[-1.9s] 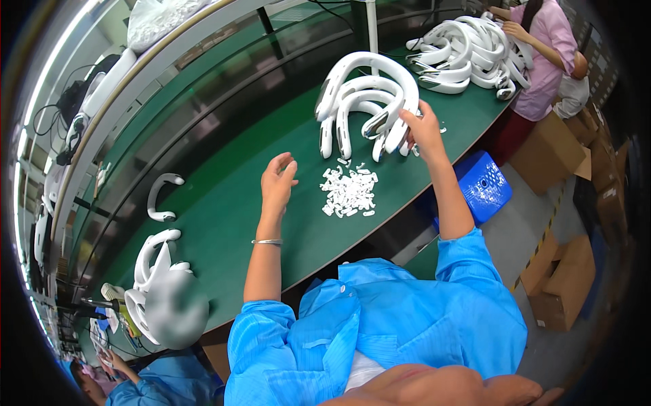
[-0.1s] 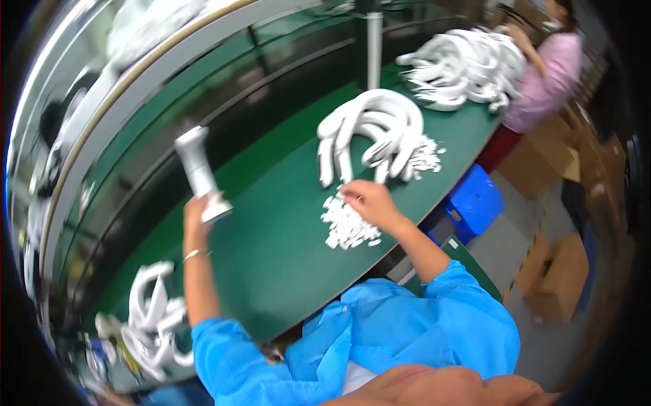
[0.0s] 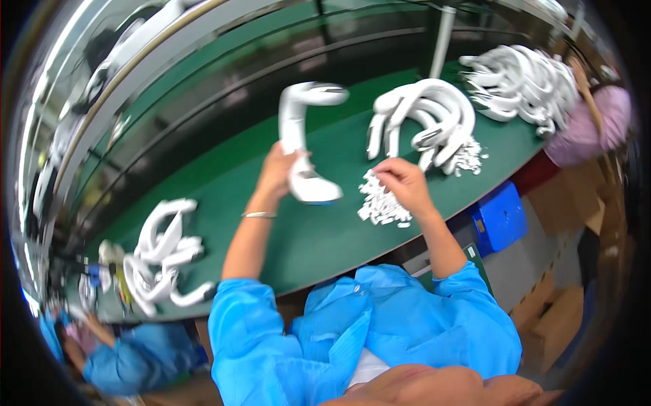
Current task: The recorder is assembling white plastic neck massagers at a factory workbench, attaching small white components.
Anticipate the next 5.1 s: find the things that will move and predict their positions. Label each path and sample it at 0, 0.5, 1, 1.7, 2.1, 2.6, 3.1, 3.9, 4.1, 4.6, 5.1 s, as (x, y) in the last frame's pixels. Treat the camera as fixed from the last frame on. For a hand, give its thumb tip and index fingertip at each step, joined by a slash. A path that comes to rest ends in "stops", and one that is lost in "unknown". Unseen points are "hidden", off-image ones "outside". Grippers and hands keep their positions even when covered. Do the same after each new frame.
white U-shaped neck massager: (292, 120) (344, 162) (332, 171) (333, 227) (321, 208) (304, 179) (310, 221) (314, 182) (324, 189) (324, 196) (308, 192)
small white plastic cover: (373, 173) (350, 191) (355, 195) hidden hidden (340, 192) (346, 178) (331, 208) (335, 209) (338, 210) (343, 211)
left hand: (300, 148)/(297, 141) (352, 201)/(348, 174) (346, 193)/(358, 188) (339, 192)/(353, 193) (331, 186)/(343, 187) (326, 193)/(337, 184) (317, 186)/(331, 189) (320, 201)/(324, 186) (325, 205)/(330, 189) (327, 207)/(340, 201) (336, 208)/(346, 202)
right hand: (378, 176)/(376, 172) (359, 193)/(358, 188) (359, 197)/(361, 190) (352, 192)/(352, 191) (346, 189)/(346, 186) (349, 191)/(342, 187) (354, 178)/(348, 176) (340, 206)/(335, 206) (341, 206)/(338, 205) (342, 208)/(342, 209) (348, 210)/(344, 201)

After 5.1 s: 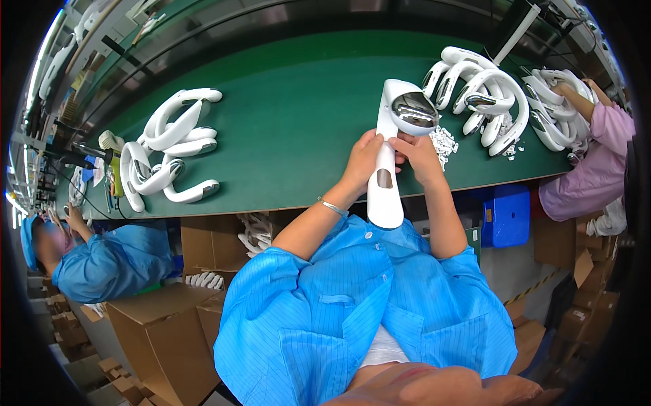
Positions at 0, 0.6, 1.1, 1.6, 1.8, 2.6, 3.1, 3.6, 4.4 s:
white U-shaped neck massager: (393, 89) (384, 83) (386, 94) (399, 103) (405, 119) (380, 94) (523, 93) (566, 140) (514, 98)
left hand: (380, 134)/(391, 133) (369, 130)/(382, 131) (369, 133)/(385, 130) (383, 137)/(390, 125) (388, 144)/(392, 130) (382, 129)/(391, 124) (439, 108)/(435, 92) (366, 98)/(367, 96) (370, 101)/(372, 99)
right hand: (393, 140)/(390, 130) (392, 140)/(386, 129) (388, 139)/(386, 136) (397, 144)/(398, 127) (397, 146)/(398, 137) (412, 163)/(394, 160) (505, 156)/(488, 146) (552, 142)/(543, 144) (540, 126)/(520, 126)

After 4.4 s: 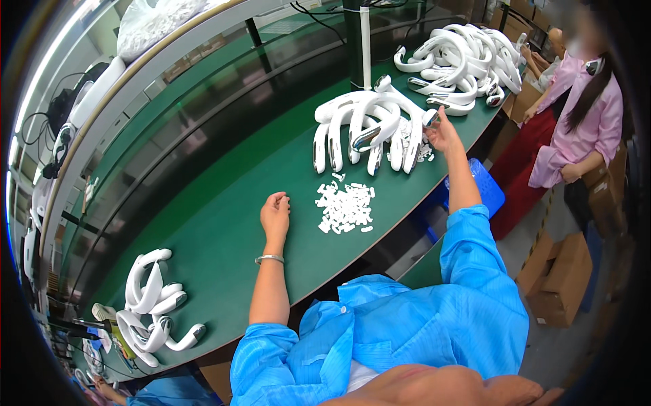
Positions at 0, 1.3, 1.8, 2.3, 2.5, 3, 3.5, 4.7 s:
white U-shaped neck massager: (124, 323) (124, 323) (124, 323) (123, 328) (108, 326) (179, 240) (238, 227) (235, 240)
small white plastic cover: hidden hidden hidden hidden hidden hidden (383, 188) (351, 219)
left hand: (284, 198)/(286, 194) (271, 248)/(271, 241) (158, 313)/(148, 313) (136, 315)/(135, 317) (127, 314)/(126, 320) (237, 293)/(222, 282) (243, 258)/(234, 249) (235, 237)/(244, 239)
right hand: (441, 105)/(425, 120) (384, 197)/(375, 190) (379, 185)/(375, 181) (384, 184)/(377, 179) (384, 184)/(379, 179) (393, 172)/(389, 168) (387, 194)/(384, 186) (358, 213)/(353, 210)

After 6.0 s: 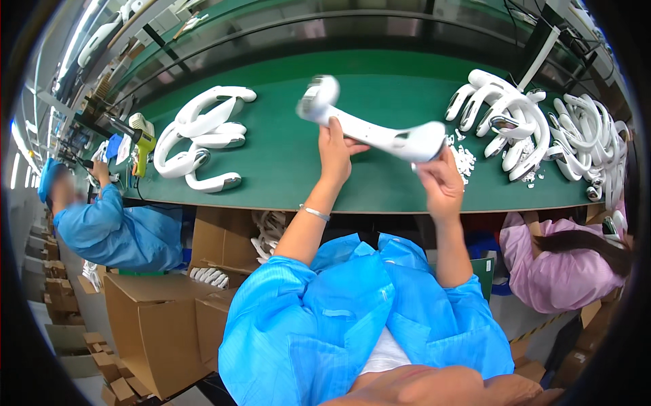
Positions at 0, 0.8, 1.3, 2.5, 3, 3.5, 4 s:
white U-shaped neck massager: (341, 117) (360, 127) (390, 144) (392, 147) (397, 156) (408, 169) (410, 171)
small white plastic cover: (414, 166) (372, 176) (386, 192) (393, 199) (391, 204) (392, 210) (393, 216)
left hand: (333, 116)/(343, 115) (372, 148)/(368, 139) (388, 157)/(379, 152) (388, 163)/(384, 158) (394, 170)/(389, 162) (398, 178)/(395, 171) (401, 183)/(398, 173)
right hand: (421, 170)/(418, 168) (381, 179)/(378, 175) (394, 195)/(399, 177) (403, 197)/(405, 189) (395, 204)/(399, 200) (396, 208)/(391, 201) (398, 212)/(396, 202)

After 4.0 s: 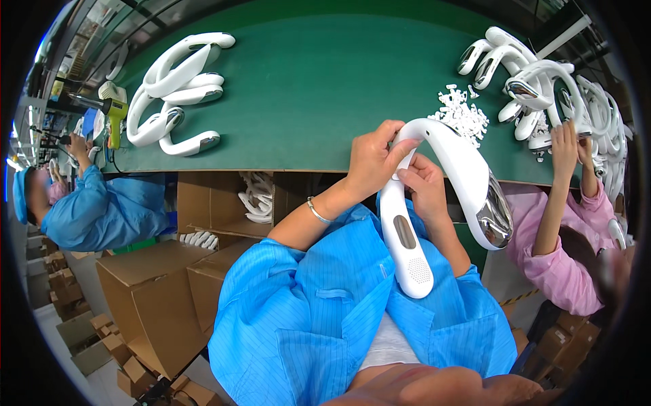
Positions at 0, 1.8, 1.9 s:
white U-shaped neck massager: (419, 128) (387, 76) (392, 78)
left hand: (410, 142)/(406, 130) (416, 119)/(415, 112) (414, 115)/(413, 106)
right hand: (403, 173)/(400, 161) (431, 162)/(425, 137) (431, 164)/(419, 139)

